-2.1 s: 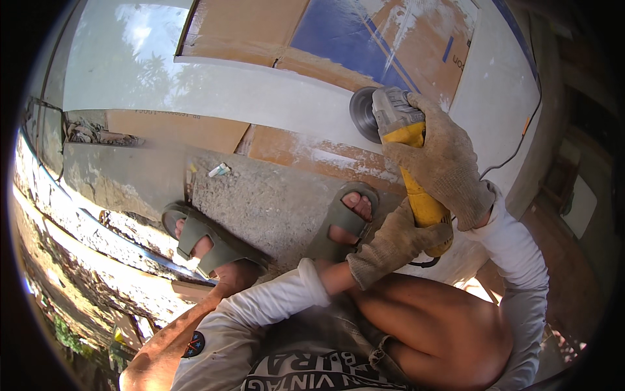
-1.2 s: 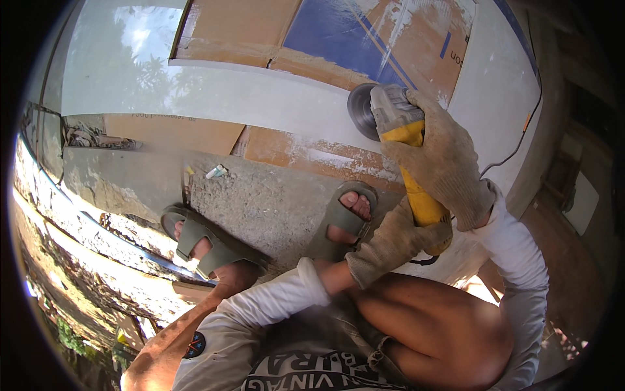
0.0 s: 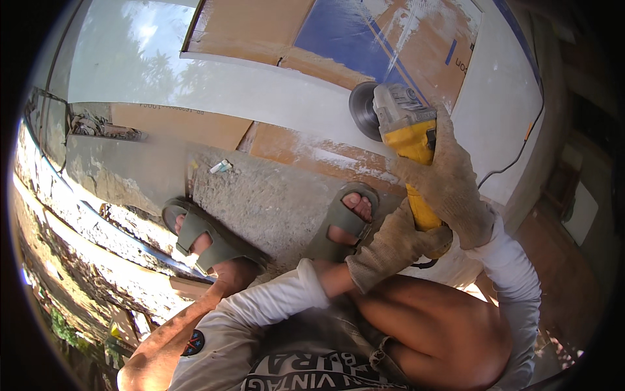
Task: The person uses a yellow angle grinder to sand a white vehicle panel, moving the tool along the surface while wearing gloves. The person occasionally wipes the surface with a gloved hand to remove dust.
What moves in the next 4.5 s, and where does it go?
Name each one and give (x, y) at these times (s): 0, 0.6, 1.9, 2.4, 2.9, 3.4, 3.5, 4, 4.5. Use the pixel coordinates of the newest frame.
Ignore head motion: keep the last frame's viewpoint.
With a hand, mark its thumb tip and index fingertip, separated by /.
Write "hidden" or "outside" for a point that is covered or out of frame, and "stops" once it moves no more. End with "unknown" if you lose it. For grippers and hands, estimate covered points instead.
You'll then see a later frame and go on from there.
yellow angle grinder: (414, 156) (402, 149) (441, 168) (436, 169) stops
left hand: (450, 232)/(444, 203) (446, 222)/(436, 190) (450, 249)/(447, 222) (440, 238)/(445, 222) (437, 249)/(439, 224) (448, 236)/(445, 209) stops
right hand: (396, 162)/(429, 105) (384, 155)/(415, 93) (430, 167)/(468, 136) (429, 173)/(458, 135) (428, 176)/(440, 140) (427, 173)/(439, 135) (427, 174)/(439, 136) (431, 176)/(440, 144) (427, 176)/(437, 143)

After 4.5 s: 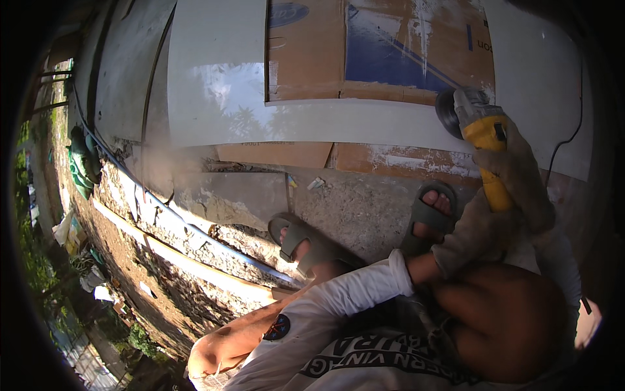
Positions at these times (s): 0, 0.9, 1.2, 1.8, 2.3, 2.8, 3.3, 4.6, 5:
yellow angle grinder: (488, 147) (452, 138) (425, 132) (395, 124) (395, 123) (407, 125) (395, 122) (448, 119) (462, 121)
left hand: (517, 212)/(513, 189) (502, 190)/(496, 165) (489, 180)/(477, 157) (463, 158)/(453, 140) (463, 154)/(453, 140) (480, 172)/(462, 148) (471, 171)/(453, 146) (491, 185)/(485, 171) (500, 186)/(494, 172)
right hand: (478, 155)/(484, 125) (439, 152)/(444, 120) (403, 144)/(409, 105) (375, 133)/(379, 108) (375, 131)/(379, 109) (388, 135)/(394, 110) (376, 136)/(382, 101) (429, 127)/(439, 96) (453, 135)/(453, 99)

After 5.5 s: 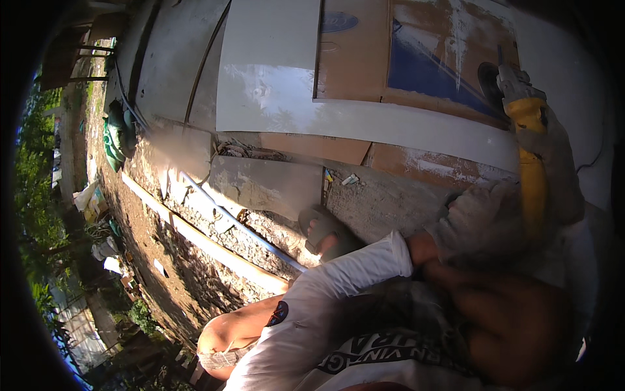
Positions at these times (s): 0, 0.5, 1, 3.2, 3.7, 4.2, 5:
yellow angle grinder: (527, 132) (538, 131) (528, 152) (409, 144) (414, 147) (423, 150) (413, 144)
left hand: (506, 218)/(504, 182) (384, 149)/(370, 108) (235, 119)/(227, 97) unknown
right hand: (522, 134)/(519, 112) (529, 136)/(527, 111) (523, 158)/(528, 129) (388, 150)/(409, 124) (392, 153)/(415, 124) (401, 156)/(427, 123) (393, 149)/(414, 124)

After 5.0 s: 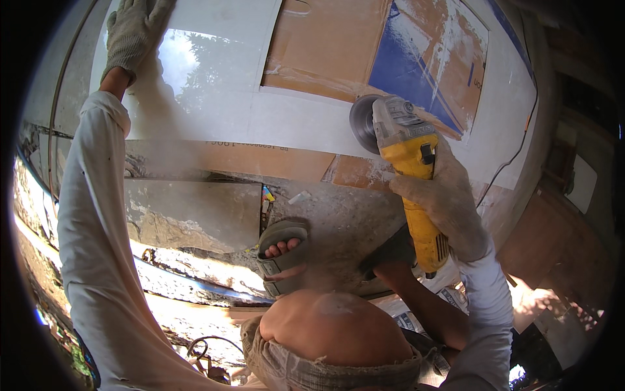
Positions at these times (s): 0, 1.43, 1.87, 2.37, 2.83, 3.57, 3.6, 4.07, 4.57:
yellow angle grinder: (413, 174) (417, 174) (406, 166) (414, 169) (425, 171) (408, 167) (409, 167) (428, 176) (504, 229)
left hand: (166, 1)/outside (164, 4)/outside (164, 5)/outside (164, 4)/outside (168, 14)/outside (162, 1)/outside outside (168, 10)/outside outside
right hand: (396, 182)/(404, 142) (396, 179)/(413, 140) (389, 175)/(399, 134) (394, 175)/(406, 137) (408, 175)/(418, 138) (388, 174)/(401, 135) (389, 174)/(401, 135) (409, 178)/(420, 149) (493, 233)/(500, 209)

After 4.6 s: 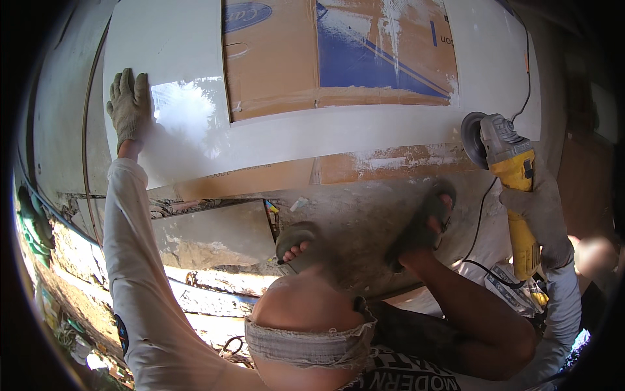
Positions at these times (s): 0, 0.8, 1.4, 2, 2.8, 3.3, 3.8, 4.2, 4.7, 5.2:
yellow angle grinder: (515, 186) (444, 147) (400, 145) (411, 145) (420, 142) (406, 143) (412, 144) (417, 143) (427, 142) (435, 143)
right hand: (502, 193)/(505, 164) (430, 159)/(435, 126) (388, 158)/(391, 117) (397, 161)/(403, 129) (407, 153)/(409, 122) (391, 159)/(399, 113) (398, 159)/(407, 115) (403, 157)/(412, 123) (409, 151)/(419, 121) (420, 151)/(427, 125)

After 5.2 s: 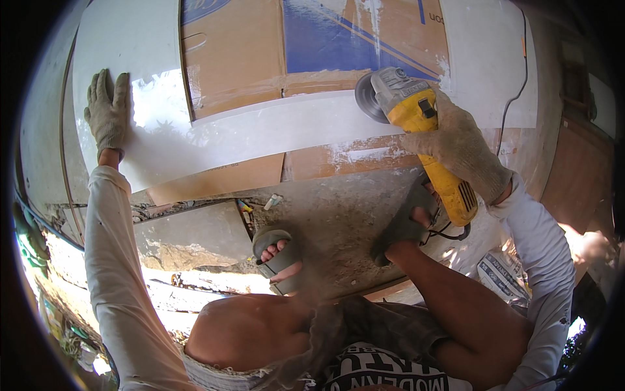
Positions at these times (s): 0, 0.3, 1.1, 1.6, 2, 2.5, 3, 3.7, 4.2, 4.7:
yellow angle grinder: (423, 132) (430, 132) (396, 129) (369, 135) (374, 135) (388, 136) (401, 134) (417, 133) (428, 133) (436, 132)
right hand: (405, 142)/(414, 111) (413, 139)/(420, 110) (378, 144)/(389, 112) (349, 149)/(367, 90) (355, 156)/(369, 96) (370, 152)/(380, 113) (383, 150)/(394, 114) (400, 142)/(409, 111) (410, 140)/(421, 114) (420, 135)/(430, 108)

